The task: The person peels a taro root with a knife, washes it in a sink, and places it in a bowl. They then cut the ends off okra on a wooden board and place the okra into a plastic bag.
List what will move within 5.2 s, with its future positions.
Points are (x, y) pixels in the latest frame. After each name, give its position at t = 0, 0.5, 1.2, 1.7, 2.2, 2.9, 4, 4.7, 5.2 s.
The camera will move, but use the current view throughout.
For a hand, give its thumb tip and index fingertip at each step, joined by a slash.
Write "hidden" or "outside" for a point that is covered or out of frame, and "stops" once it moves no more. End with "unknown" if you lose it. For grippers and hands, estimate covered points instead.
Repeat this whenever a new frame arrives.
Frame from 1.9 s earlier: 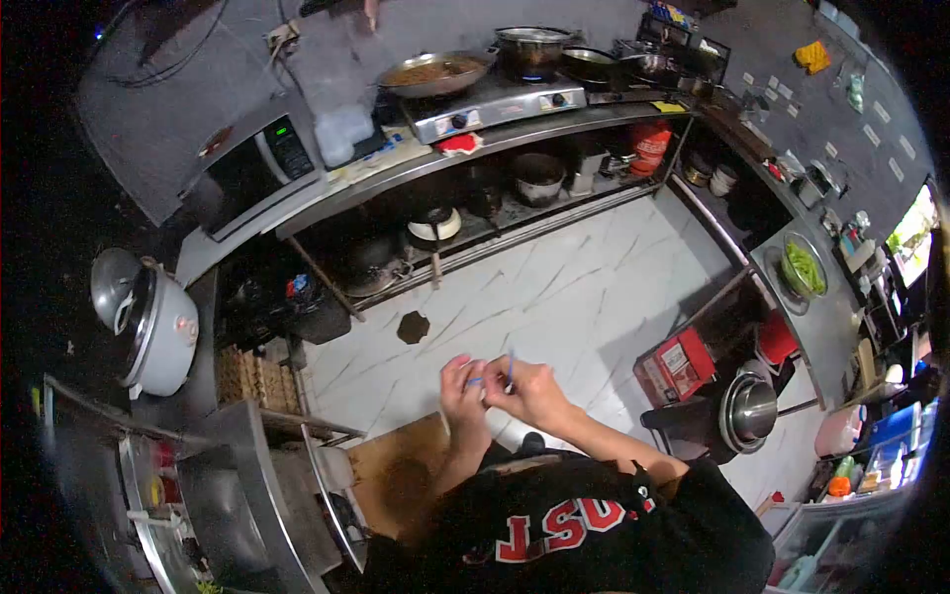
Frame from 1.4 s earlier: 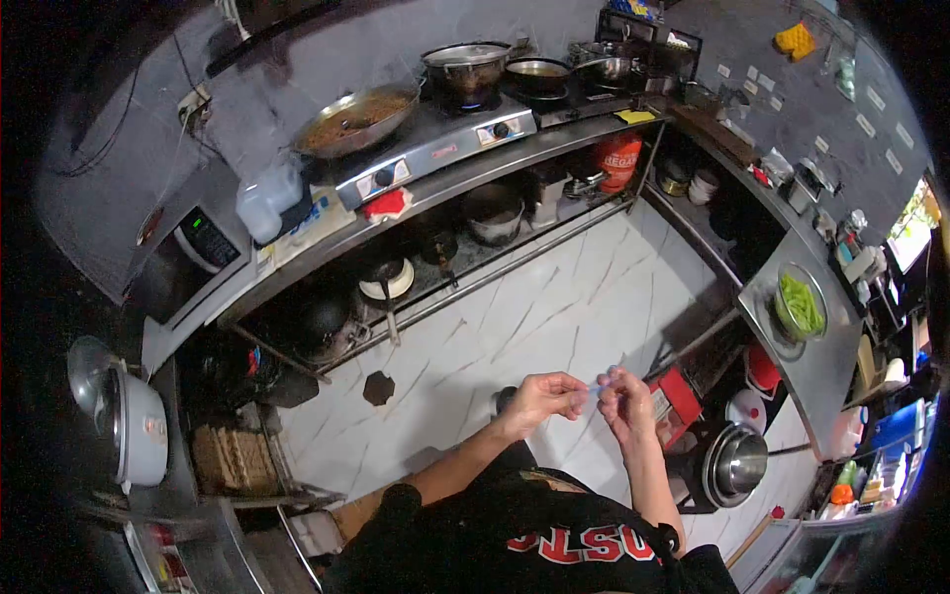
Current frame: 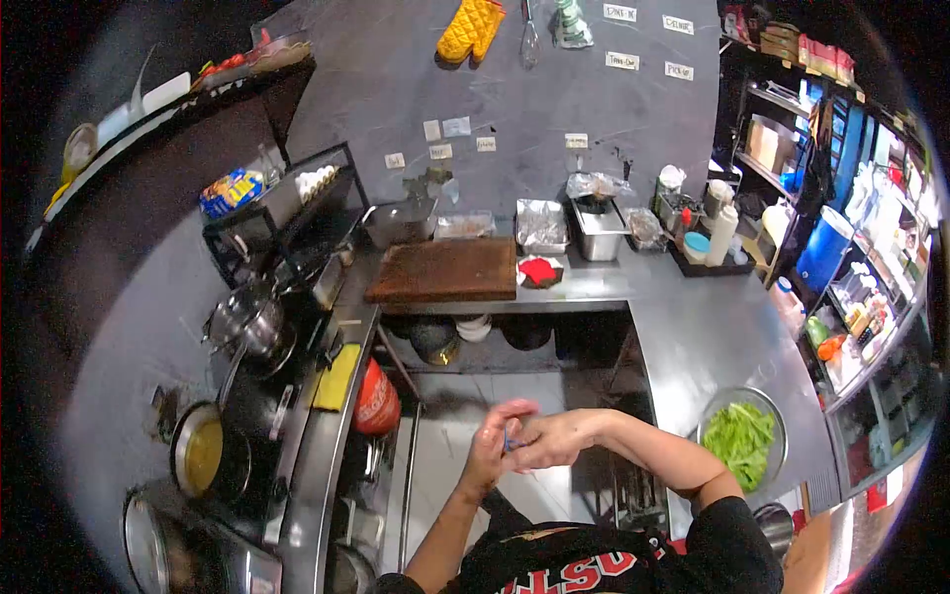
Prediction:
small blue peeler: (509, 441) (451, 242) (431, 15) hidden hidden hidden hidden hidden hidden
left hand: (529, 436)/(527, 408) (439, 250)/(444, 253) (438, 16)/(431, 17) outside (451, 29)/(443, 22) (438, 586)/(417, 584) outside unknown
right hand: (508, 457)/(531, 462) (452, 231)/(457, 247) (535, 155)/(533, 153) (562, 158)/(559, 160) (542, 173)/(540, 168) (342, 408)/(330, 407) unknown

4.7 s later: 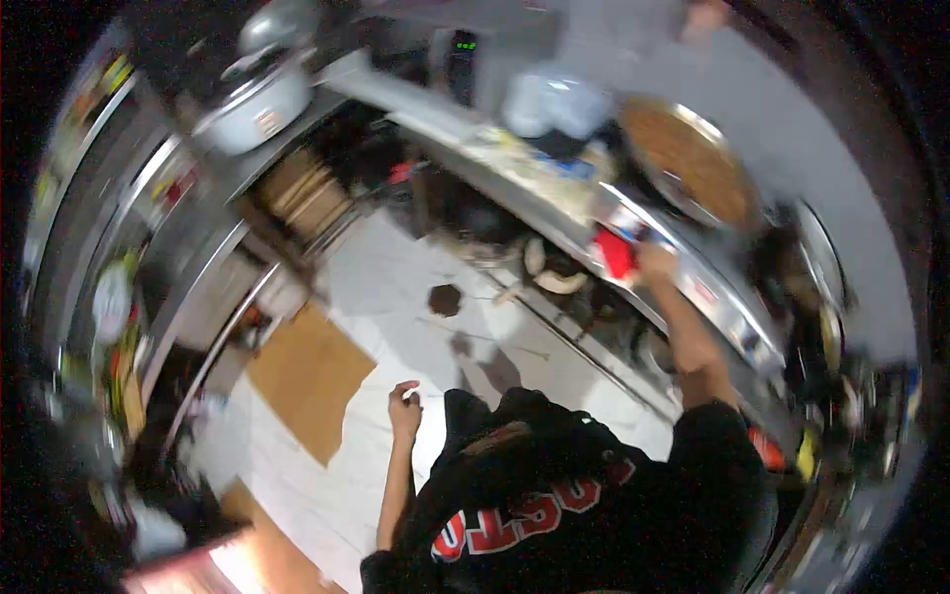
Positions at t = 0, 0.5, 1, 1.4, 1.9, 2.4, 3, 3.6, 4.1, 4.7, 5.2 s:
white-handled kitchen knife: hidden (135, 363) (135, 363) (135, 363) (135, 363) (127, 367) (116, 361) (103, 354) stops
green okra pod: hidden hidden hidden hidden hidden (88, 384) (89, 382) (87, 384) (86, 397) (81, 415) (77, 397)
left hand: (416, 392)/(417, 382) (324, 413)/(323, 406) (219, 441)/(217, 440) (140, 430)/(136, 430) (123, 358)/(117, 356) (90, 400)/(92, 398) (110, 379)/(107, 376) (104, 380)/(100, 377) (95, 393)/(94, 398) (89, 418)/(86, 424) (90, 414)/(90, 420)
right hand: (638, 248)/(642, 253) (589, 245)/(604, 241) (240, 332)/(239, 324) (161, 377)/(151, 371) (139, 350)/(130, 348) (138, 355)/(128, 354) (136, 356)/(132, 354) (99, 372)/(105, 375) (88, 378)/(91, 381) (93, 388)/(95, 390) (89, 381)/(91, 383)

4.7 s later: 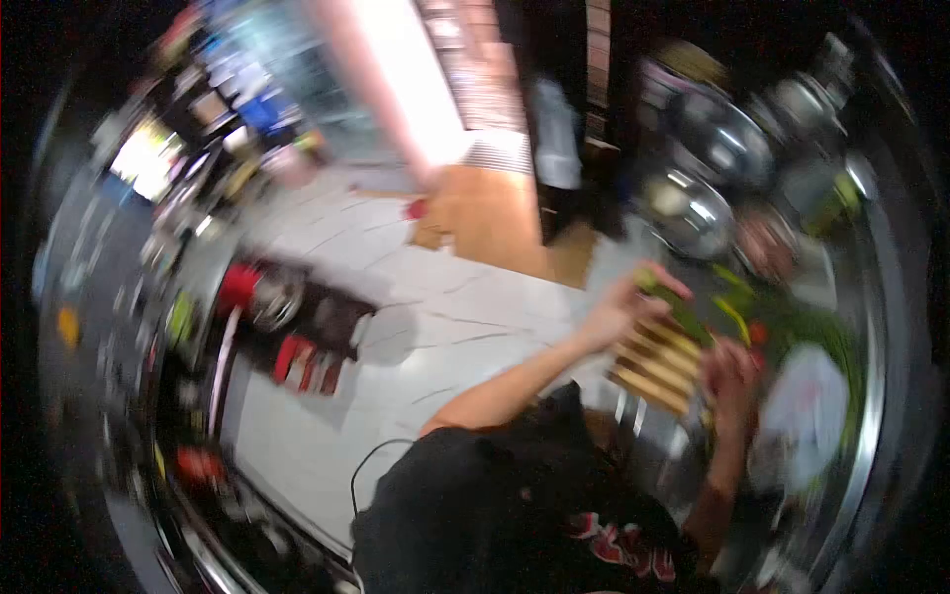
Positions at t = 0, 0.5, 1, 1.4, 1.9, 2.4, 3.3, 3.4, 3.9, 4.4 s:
white-handled kitchen knife: (708, 450) (708, 450) (708, 450) (708, 450) (708, 450) (708, 450) (707, 401) (711, 400) (716, 391) (774, 481)
green okra pod: (677, 307) (723, 332) (749, 357) (743, 348) (738, 365) (685, 352) (697, 357) (697, 356) (698, 345) (711, 353)
left hand: (667, 306)/(668, 281) (678, 311)/(675, 290) (688, 323)/(691, 311) (712, 318)/(714, 303) (704, 331)/(716, 333) (681, 341)/(686, 332) (692, 372)/(698, 366) (693, 372)/(698, 366) (696, 361)/(708, 350) (778, 409)/(786, 400)
right hand: (719, 352)/(719, 343) (734, 360)/(728, 358) (759, 380)/(752, 366) (728, 391)/(730, 388) (713, 398)/(697, 391) (794, 435)/(804, 429) (673, 432)/(685, 430) (677, 431)/(686, 431) (696, 425)/(694, 432) (729, 502)/(729, 507)

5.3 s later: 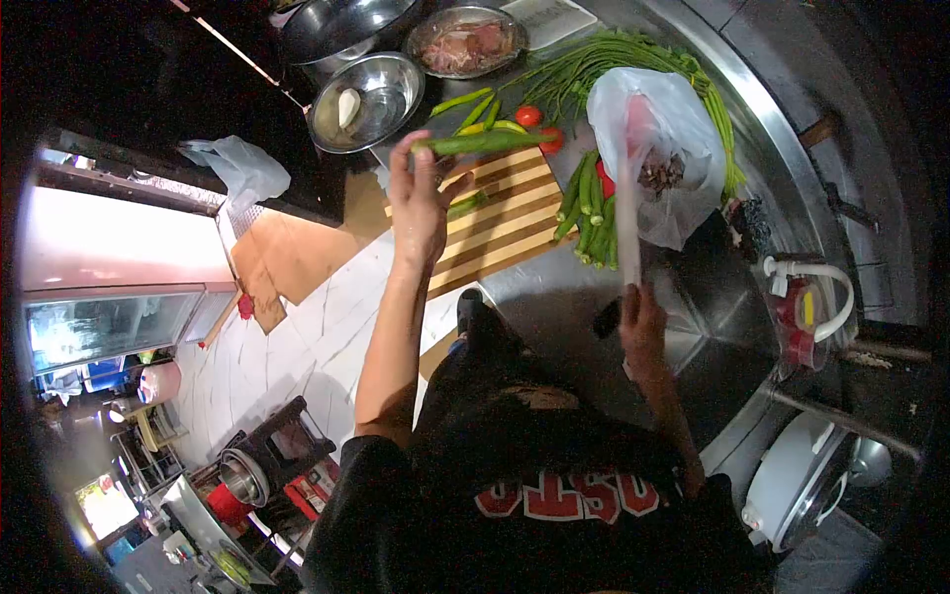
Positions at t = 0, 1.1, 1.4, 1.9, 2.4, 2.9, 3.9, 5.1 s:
white-handled kitchen knife: (628, 235) (522, 258) (519, 252) (634, 245) (699, 269) (688, 266) (534, 262) (593, 245)
green okra pod: (481, 143) (474, 246) (473, 247) (450, 207) stops
green okra pod: hidden hidden hidden hidden hidden (571, 214) (466, 249) (444, 219)
left hand: (432, 148)/(437, 134) (496, 239)/(495, 227) (494, 241)/(493, 229) (506, 174)/(506, 155) (596, 152)/(594, 144) (578, 187)/(595, 187) (500, 247)/(497, 233) (519, 226)/(524, 207)
right hand: (632, 291)/(635, 290) (561, 315)/(568, 311) (553, 303)/(561, 299) (621, 307)/(627, 299) (656, 332)/(665, 327) (652, 324)/(654, 325) (573, 309)/(583, 312) (619, 297)/(625, 290)

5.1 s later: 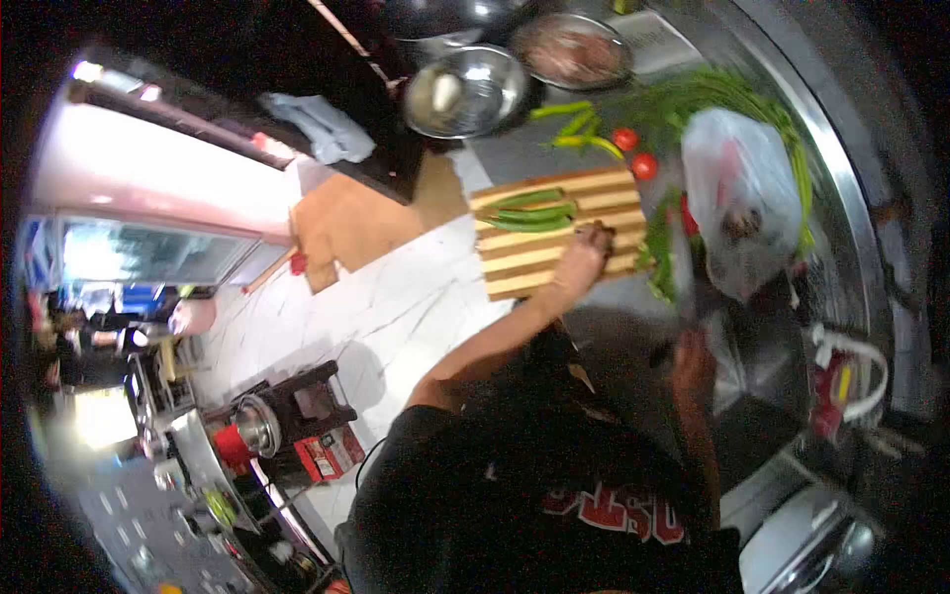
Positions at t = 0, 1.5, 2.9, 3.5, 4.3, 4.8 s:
white-handled kitchen knife: (686, 290) (675, 289) (657, 279) (729, 305) (691, 295) (688, 298)
green okra pod: hidden (601, 239) (551, 242) stops
green okra pod: hidden hidden hidden (660, 250) (639, 246) (633, 237)
left hand: (601, 247)/(610, 230) (594, 245)/(598, 221) (612, 255)/(625, 233) (668, 235)/(667, 213) (643, 254)/(633, 194) (637, 246)/(635, 198)
right hand: (682, 337)/(688, 331) (675, 342)/(680, 339) (665, 331)/(670, 334) (711, 362)/(723, 350) (688, 347)/(704, 324) (685, 349)/(692, 339)

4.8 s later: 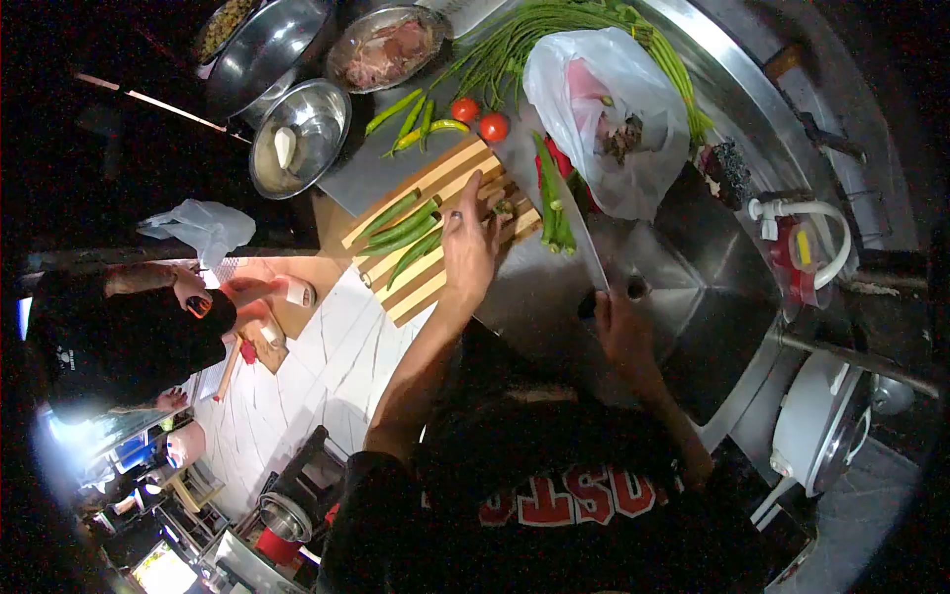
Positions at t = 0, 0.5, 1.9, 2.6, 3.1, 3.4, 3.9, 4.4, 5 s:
white-handled kitchen knife: (583, 242) (542, 268) (525, 247) (641, 231) (643, 236) (629, 226) (537, 263) (527, 264) (556, 251)
green okra pod: (491, 212) (488, 231) (484, 228) (559, 113) hidden hidden hidden hidden hidden
pair of green okra pods: (546, 186) (546, 186) (546, 186) (546, 186) (548, 186) (548, 184) (477, 248) (472, 250) (444, 254)
left hand: (501, 218)/(473, 175) (484, 239)/(459, 204) (485, 239)/(467, 218) (581, 131)/(555, 119) (547, 188)/(563, 186) (532, 193)/(547, 171) (481, 246)/(480, 225) (481, 244)/(479, 228) (453, 255)/(437, 222)
right hand: (600, 295)/(606, 281) (568, 313)/(574, 307) (551, 288)/(557, 283) (644, 294)/(651, 279) (639, 291)/(642, 291) (634, 286)/(640, 284) (565, 310)/(571, 306) (553, 315)/(561, 314) (572, 296)/(580, 289)

